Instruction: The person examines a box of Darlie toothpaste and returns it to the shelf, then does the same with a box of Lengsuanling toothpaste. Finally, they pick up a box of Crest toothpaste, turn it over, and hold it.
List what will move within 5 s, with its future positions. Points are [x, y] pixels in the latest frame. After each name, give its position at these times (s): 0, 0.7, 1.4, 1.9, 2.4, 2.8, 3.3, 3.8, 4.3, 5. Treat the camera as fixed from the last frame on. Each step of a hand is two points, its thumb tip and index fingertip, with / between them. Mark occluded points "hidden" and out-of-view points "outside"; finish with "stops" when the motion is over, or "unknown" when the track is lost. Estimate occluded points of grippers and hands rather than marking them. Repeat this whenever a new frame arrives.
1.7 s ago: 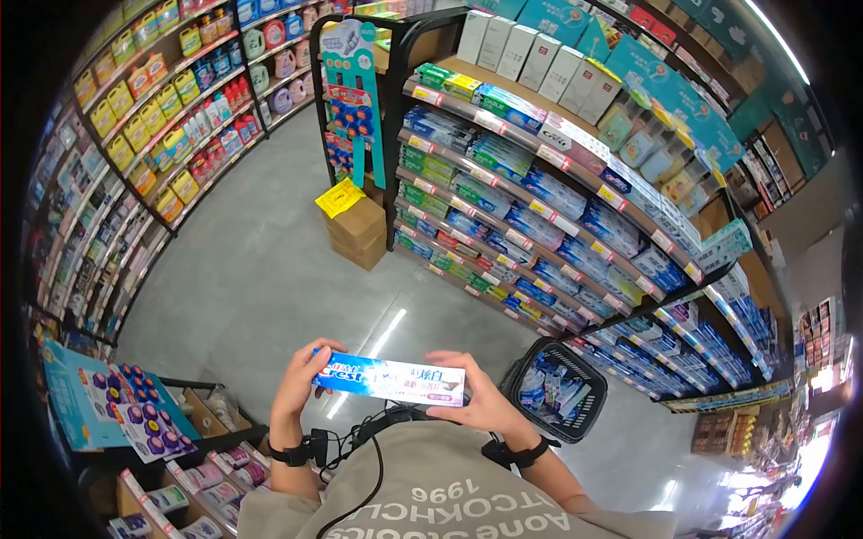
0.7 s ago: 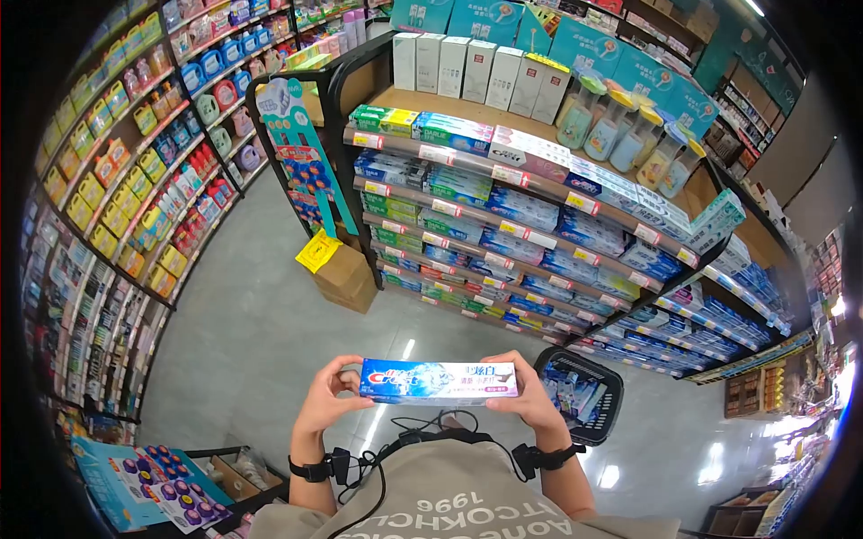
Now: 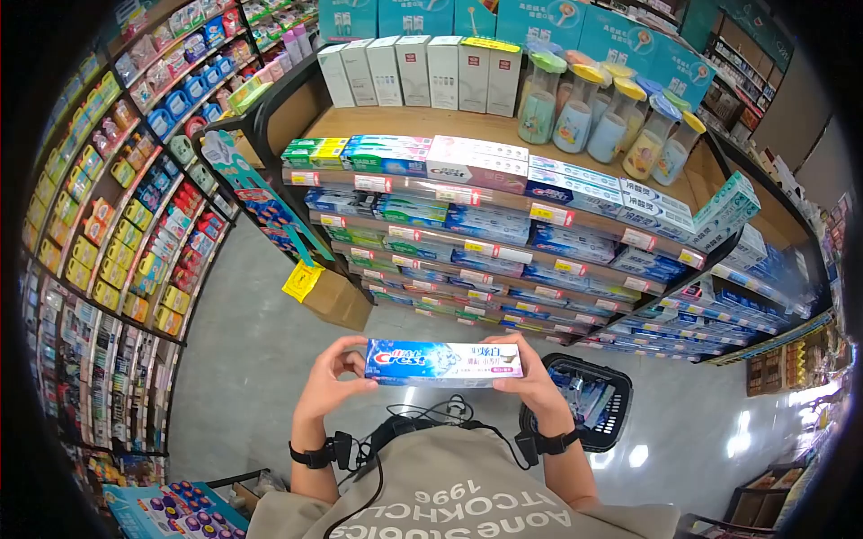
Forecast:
blue and white Crest toothpaste box: [444, 361] [483, 340] [484, 329] [415, 299] [296, 284] [298, 288] [318, 306] [332, 317] [321, 309] [337, 309]
left hand: [377, 387]/[368, 343] [418, 359]/[417, 312] [360, 364]/[357, 347] [357, 431]/[357, 426] [351, 416]/[357, 411] [341, 407]/[346, 402] [344, 392]/[347, 387] [335, 414]/[343, 411] [326, 405]/[332, 407] [332, 407]/[331, 407]
right hand: [493, 387]/[493, 346] [534, 350]/[532, 313] [532, 328]/[527, 317] [458, 297]/[457, 291] [316, 269]/[324, 269] [312, 277]/[320, 275] [334, 299]/[343, 300] [351, 316]/[361, 317] [344, 315]/[351, 315] [363, 320]/[369, 319]

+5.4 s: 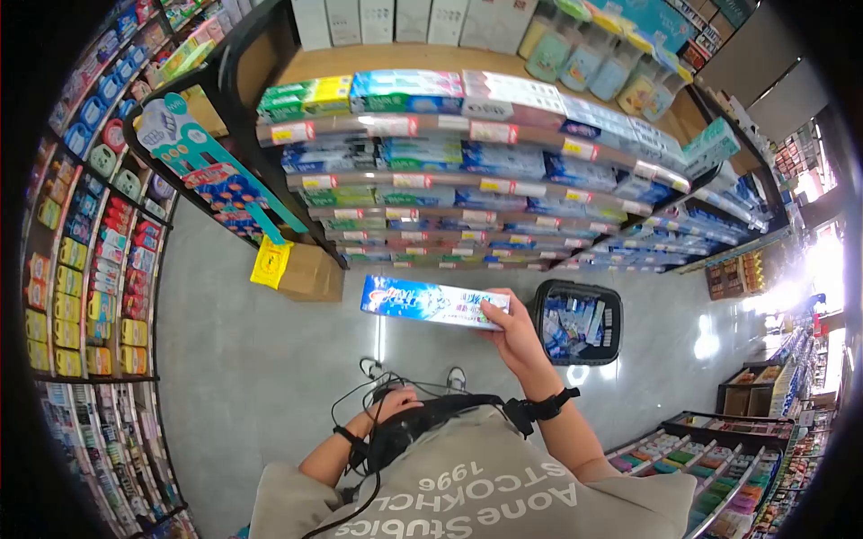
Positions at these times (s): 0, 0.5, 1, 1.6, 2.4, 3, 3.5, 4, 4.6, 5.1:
blue and white Crest toothpaste box: [436, 303] [540, 337] [565, 352] [554, 385] [548, 393] [552, 398] [545, 399] [547, 403] [559, 407] [561, 409]
left hand: [419, 407]/[411, 407] [434, 412]/[439, 411] [390, 383]/[386, 379] [512, 406]/[496, 366] [503, 414]/[485, 382] [509, 419]/[490, 387] [508, 432]/[485, 389] [508, 442]/[477, 391] [522, 446]/[508, 410] [522, 445]/[512, 410]
right hand: [486, 303]/[484, 298] [583, 342]/[580, 331] [608, 355]/[607, 339] [596, 375]/[593, 355] [600, 383]/[584, 352] [586, 413]/[591, 356] [581, 415]/[582, 359] [588, 409]/[588, 339] [590, 412]/[601, 372] [589, 414]/[605, 380]

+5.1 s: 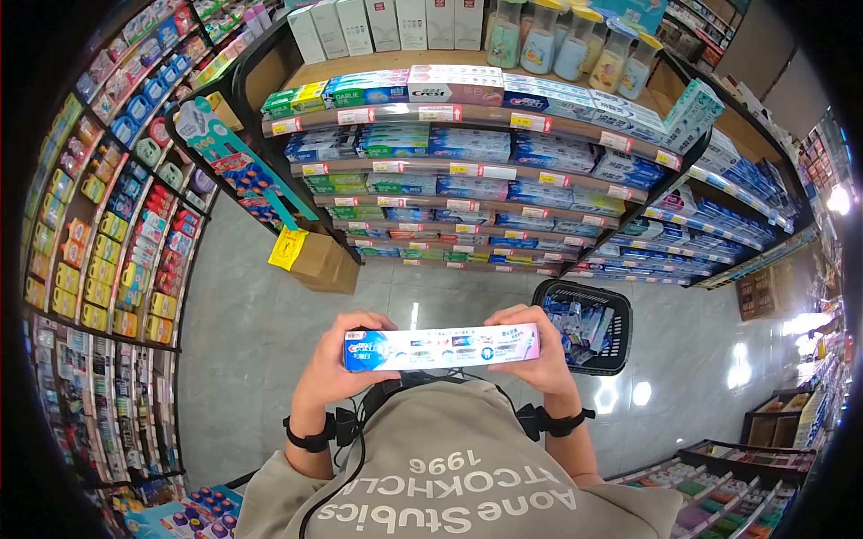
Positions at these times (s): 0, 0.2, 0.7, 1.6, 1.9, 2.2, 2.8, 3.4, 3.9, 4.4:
blue and white Crest toothpaste box: [441, 348] [437, 355] [430, 356] [435, 345] [436, 340] [438, 340] [439, 351] [452, 372] [446, 330] [442, 321]
left hand: [399, 381]/[376, 328] [395, 384]/[371, 339] [387, 380]/[364, 346] [389, 365]/[372, 336] [384, 358]/[369, 333] [374, 351]/[359, 337] [369, 359]/[359, 358] [376, 387]/[372, 396] [381, 344]/[369, 326] [388, 339]/[375, 307]
right hand: [487, 368]/[503, 327] [484, 372]/[498, 329] [480, 369]/[490, 326] [487, 355]/[498, 317] [490, 344]/[502, 313] [498, 334]/[512, 315] [497, 331]/[529, 324] [513, 346]/[547, 343] [504, 322]/[532, 305] [503, 321]/[516, 279]

